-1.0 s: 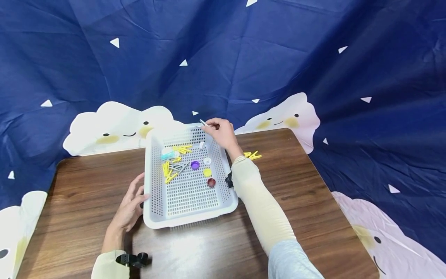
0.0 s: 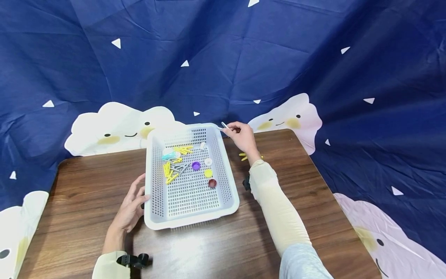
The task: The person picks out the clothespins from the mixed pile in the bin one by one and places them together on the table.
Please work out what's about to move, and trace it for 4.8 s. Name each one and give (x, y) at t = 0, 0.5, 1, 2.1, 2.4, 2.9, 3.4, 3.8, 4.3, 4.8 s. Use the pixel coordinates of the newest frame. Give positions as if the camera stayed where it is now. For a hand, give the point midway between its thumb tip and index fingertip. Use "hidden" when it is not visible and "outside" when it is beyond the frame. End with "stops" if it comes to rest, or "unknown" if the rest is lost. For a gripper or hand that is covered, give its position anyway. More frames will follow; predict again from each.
gray clothespin: (224, 127) (232, 133) (241, 140) (247, 148) stops
right hand: (231, 128) (239, 134) (247, 140) (254, 147) (254, 145) (250, 139) (242, 131) (236, 127) (230, 122) (218, 119)

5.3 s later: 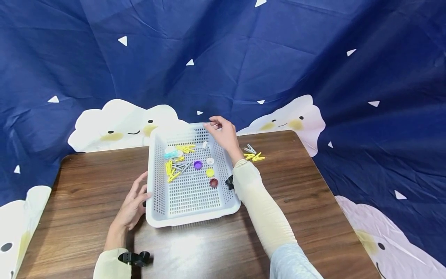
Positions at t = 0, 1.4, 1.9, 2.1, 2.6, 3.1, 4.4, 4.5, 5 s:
blue clothespin: (171, 155) (171, 155) (171, 155) (171, 155) (171, 156) (171, 156) (183, 139) (185, 138) (197, 131)
right hand: (212, 122) (186, 152) (183, 153) (181, 153) (180, 154) (180, 155) (193, 139) (196, 138) (206, 132)

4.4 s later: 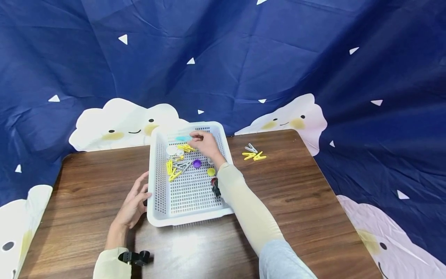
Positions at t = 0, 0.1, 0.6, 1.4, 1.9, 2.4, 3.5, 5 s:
blue clothespin: (184, 139) (186, 137) (198, 131) (215, 122) (227, 126) (234, 132) (239, 147) (238, 151)
right hand: (194, 139) (197, 137) (207, 131) (226, 123) (237, 126) (244, 133) (247, 147) (247, 146)

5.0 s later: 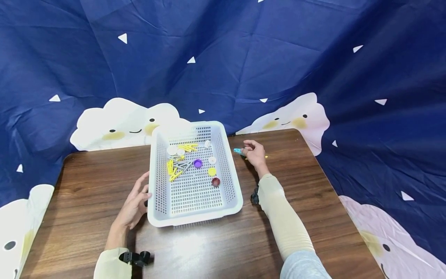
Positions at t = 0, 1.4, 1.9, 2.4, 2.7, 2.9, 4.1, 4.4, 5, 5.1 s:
right hand: (248, 146) (234, 130) (226, 126) (221, 125) (212, 132) (210, 138) (197, 151) (194, 157) (193, 164) (193, 165)

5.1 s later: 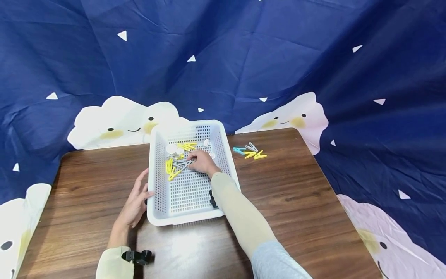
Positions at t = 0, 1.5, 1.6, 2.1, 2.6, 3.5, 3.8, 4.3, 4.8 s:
gray clothespin: (186, 164) (190, 152) (191, 151) (194, 151) (201, 139) (213, 129) (219, 128) (227, 135) (234, 139)
right hand: (193, 164) (197, 150) (198, 149) (201, 148) (209, 140) (221, 130) (227, 129) (237, 134) (243, 140)

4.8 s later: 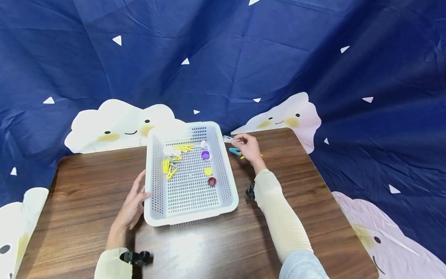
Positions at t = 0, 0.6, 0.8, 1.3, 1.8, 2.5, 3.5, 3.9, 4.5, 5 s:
gray clothespin: (229, 139) (236, 147) (238, 148) (242, 150) (241, 154) stops
right hand: (238, 140) (244, 147) (246, 149) (249, 151) (250, 151) (247, 141) (232, 124) (219, 121) (204, 132) (199, 139)

